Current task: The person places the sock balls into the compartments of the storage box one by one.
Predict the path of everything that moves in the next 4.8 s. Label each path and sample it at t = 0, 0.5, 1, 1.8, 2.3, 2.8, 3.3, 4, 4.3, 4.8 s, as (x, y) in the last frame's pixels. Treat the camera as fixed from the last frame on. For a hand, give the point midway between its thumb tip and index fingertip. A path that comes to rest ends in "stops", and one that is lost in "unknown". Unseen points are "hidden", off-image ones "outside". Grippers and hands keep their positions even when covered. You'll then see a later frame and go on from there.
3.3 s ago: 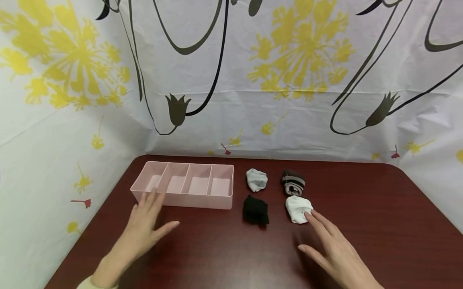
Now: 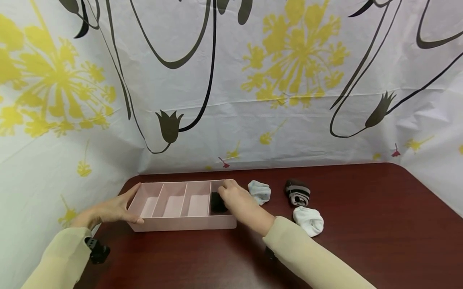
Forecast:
white sock ball: (308, 221) (308, 221) (308, 221) (308, 221) (307, 220) (307, 222) (300, 219) (258, 199) (234, 193) (211, 189)
right hand: (228, 197) (225, 201) (256, 196) (314, 214) (312, 217) (312, 217) (308, 214) (268, 195) (244, 188) (219, 184)

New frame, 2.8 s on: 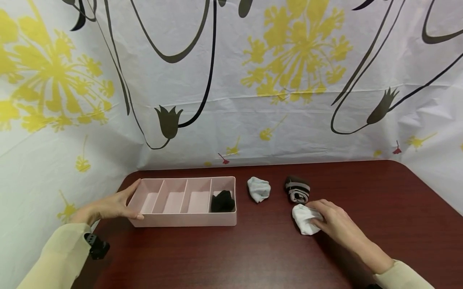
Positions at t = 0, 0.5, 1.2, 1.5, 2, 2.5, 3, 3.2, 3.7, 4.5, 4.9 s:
white sock ball: (307, 219) (299, 217) (257, 196) (233, 190) (210, 186) (201, 190) (197, 195) (197, 200) (196, 203) stops
right hand: (312, 214) (308, 211) (267, 192) (243, 185) (218, 181) (208, 184) (199, 186) (199, 189) (200, 196) (214, 195) (248, 183)

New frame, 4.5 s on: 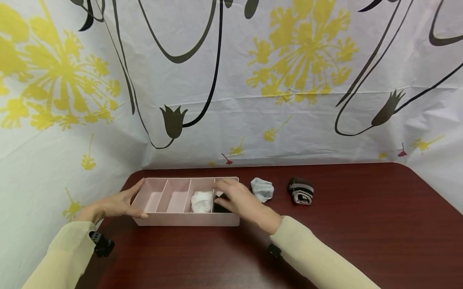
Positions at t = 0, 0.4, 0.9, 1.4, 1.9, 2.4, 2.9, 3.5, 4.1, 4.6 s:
light gray sock ball: (262, 189) (262, 189) (262, 189) (262, 190) (261, 190) (261, 184) (229, 171) (195, 178) (185, 182) (181, 190)
right hand: (217, 195) (251, 183) (271, 181) (266, 187) (265, 188) (266, 182) (237, 170) (202, 177) (192, 181) (188, 187)

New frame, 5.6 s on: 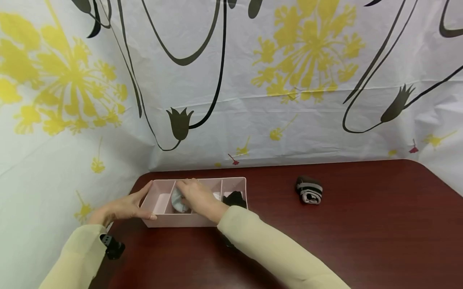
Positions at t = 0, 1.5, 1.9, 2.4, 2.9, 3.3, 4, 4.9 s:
right hand: (183, 195) (197, 192) (242, 180) (295, 180) (314, 184) (316, 186) (313, 187) (309, 185)

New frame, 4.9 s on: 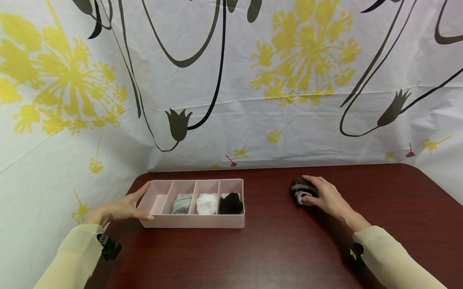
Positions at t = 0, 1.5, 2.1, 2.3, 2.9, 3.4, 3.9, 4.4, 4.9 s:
brown striped sock ball: (303, 192) (239, 176) (208, 176) (201, 177) (179, 181) (170, 183) (166, 185) (164, 186) (161, 189)
right hand: (306, 187) (244, 174) (214, 174) (206, 174) (184, 179) (175, 180) (170, 181) (169, 182) (166, 184)

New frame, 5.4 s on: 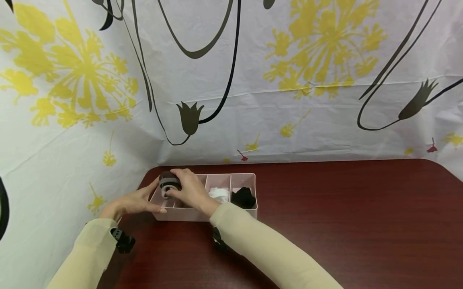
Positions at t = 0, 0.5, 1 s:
brown striped sock ball: (169, 185) (165, 190) (162, 195)
right hand: (172, 181) (169, 185) (166, 192)

